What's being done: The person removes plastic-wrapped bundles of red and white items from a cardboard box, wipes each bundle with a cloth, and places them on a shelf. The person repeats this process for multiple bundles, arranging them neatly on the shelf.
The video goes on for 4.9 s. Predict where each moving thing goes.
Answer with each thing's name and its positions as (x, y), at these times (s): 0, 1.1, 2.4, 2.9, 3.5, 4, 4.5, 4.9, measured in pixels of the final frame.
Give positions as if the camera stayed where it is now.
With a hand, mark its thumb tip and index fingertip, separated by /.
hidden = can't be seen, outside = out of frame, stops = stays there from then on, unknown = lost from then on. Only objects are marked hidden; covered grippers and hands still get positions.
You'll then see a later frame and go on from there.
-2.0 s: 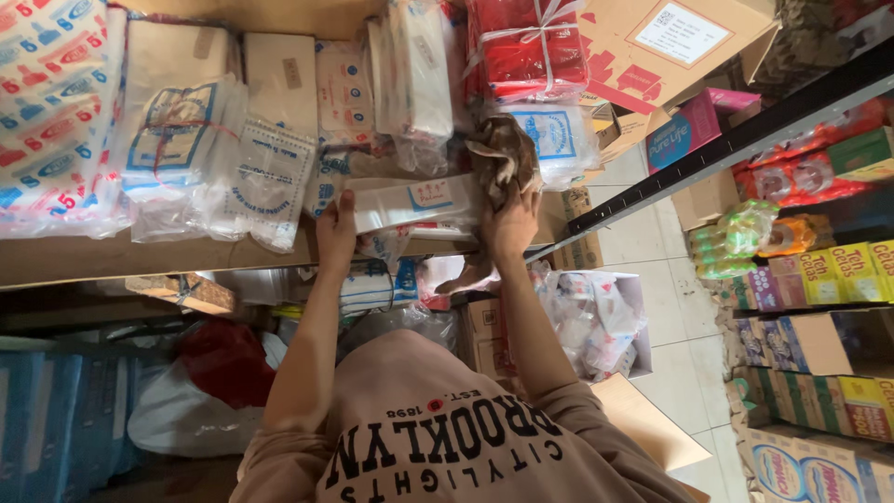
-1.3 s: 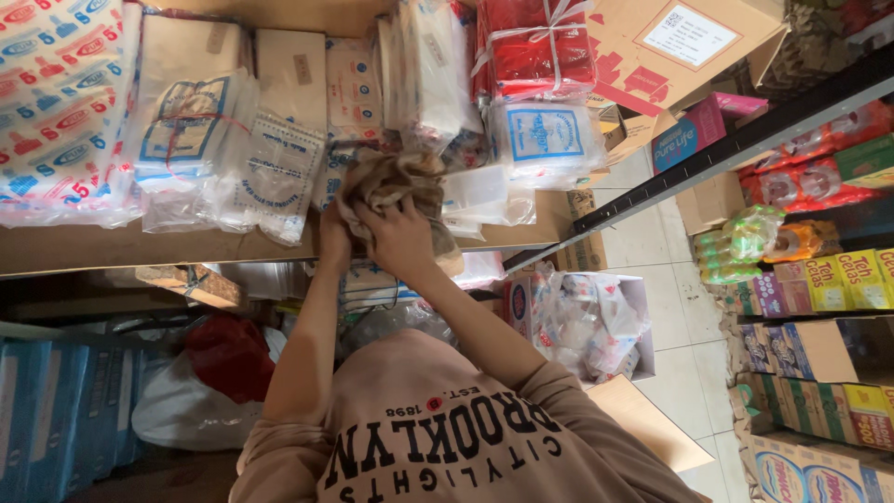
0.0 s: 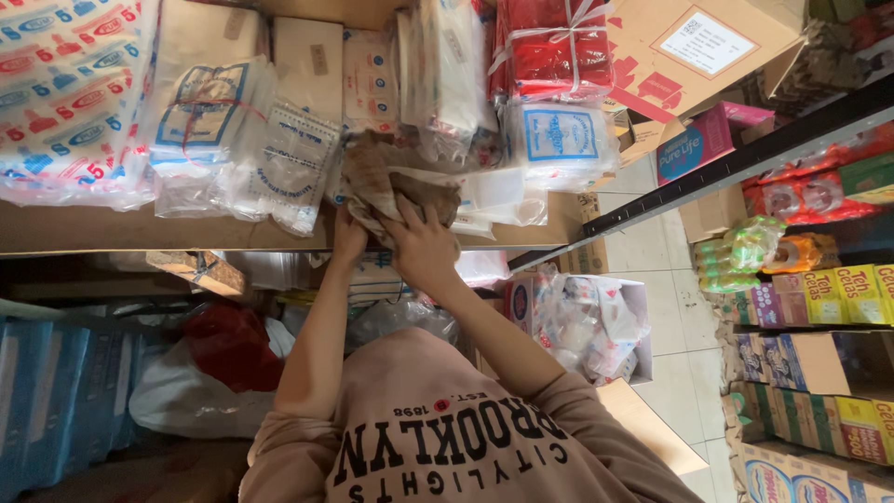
brown wiping cloth: (395, 184) (458, 177) (483, 178) (398, 194) (512, 188) (471, 161) (447, 186) (517, 268)
long white plastic pack with blue and red label: (468, 194) (424, 201) (433, 198) (449, 190) (438, 198) (360, 188) (312, 196) (487, 202)
left hand: (366, 200)/(368, 190) (381, 194)/(382, 193) (374, 192)/(379, 198) (362, 207)/(362, 195) (386, 200)/(380, 197) (313, 183)/(274, 164) (227, 166)/(191, 155) (425, 179)/(390, 184)
right hand: (400, 241)/(380, 212) (453, 220)/(454, 203) (481, 221)/(480, 197) (396, 245)/(394, 226) (516, 215)/(520, 184) (473, 185)/(492, 160) (464, 202)/(469, 183) (546, 278)/(565, 274)

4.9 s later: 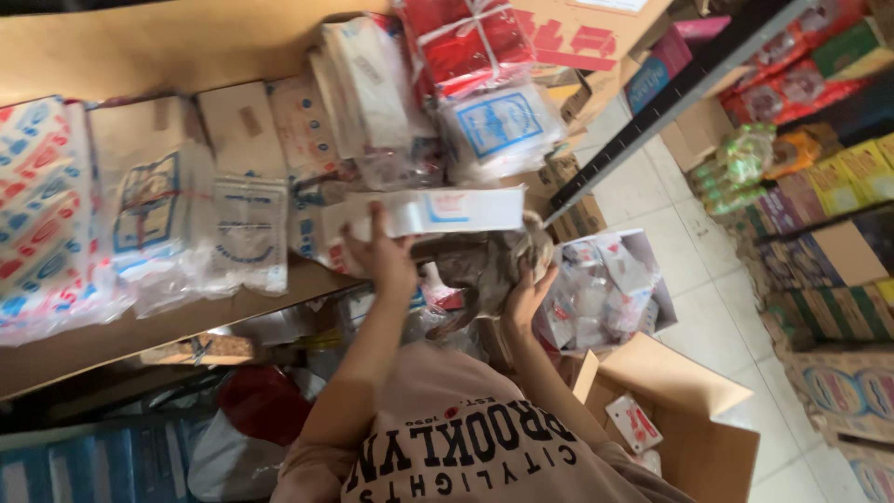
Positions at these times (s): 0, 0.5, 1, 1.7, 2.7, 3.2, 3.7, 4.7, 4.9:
brown wiping cloth: (496, 263) (479, 280) (476, 280) (492, 263) (403, 238) (370, 236) (354, 255) (397, 262) (325, 250)
long white plastic pack with blue and red label: (444, 211) (467, 213) (485, 207) (492, 216) stops
long white plastic pack with blue and red label: (349, 218) (349, 218) (349, 218) (396, 225) (363, 251) (317, 273) (406, 219) (324, 253) (367, 218)
left hand: (375, 210)/(348, 221) (413, 232)/(399, 237) (449, 235)/(409, 211) (368, 262)/(338, 218) (339, 283)/(311, 254) (337, 284)/(286, 252) (332, 282)/(273, 252) (259, 278)/(269, 298) (261, 285)/(279, 310)
right hand: (525, 264)/(544, 254) (499, 282)/(510, 265) (501, 249)/(482, 244) (534, 234)/(515, 228) (396, 258)/(390, 228) (347, 287)/(352, 270) (344, 304)/(321, 298) (398, 268)/(388, 249) (300, 313)/(285, 291)

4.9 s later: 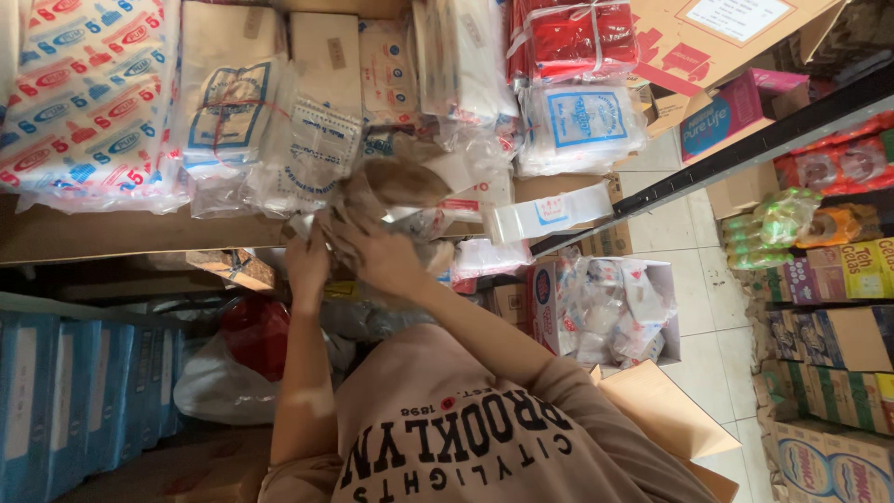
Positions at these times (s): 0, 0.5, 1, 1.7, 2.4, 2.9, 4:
brown wiping cloth: (391, 198) (427, 179) (462, 206) (496, 298) (532, 295) (529, 285) (479, 270)
long white plastic pack with blue and red label: (433, 179) (360, 217) (359, 203) (567, 206) (570, 202) (553, 183) (454, 168)
left hand: (319, 217)/(326, 246) (314, 219)/(317, 236) (289, 211)/(294, 209) (500, 221)/(522, 207) (542, 244)/(564, 177) (515, 205)/(527, 157) (290, 135)/(263, 115)
right hand: (352, 254)/(343, 228) (402, 240)/(391, 200) (459, 231)/(457, 200) (497, 283)/(495, 260) (530, 270)/(534, 257) (532, 257)/(535, 245) (487, 238)/(490, 219)

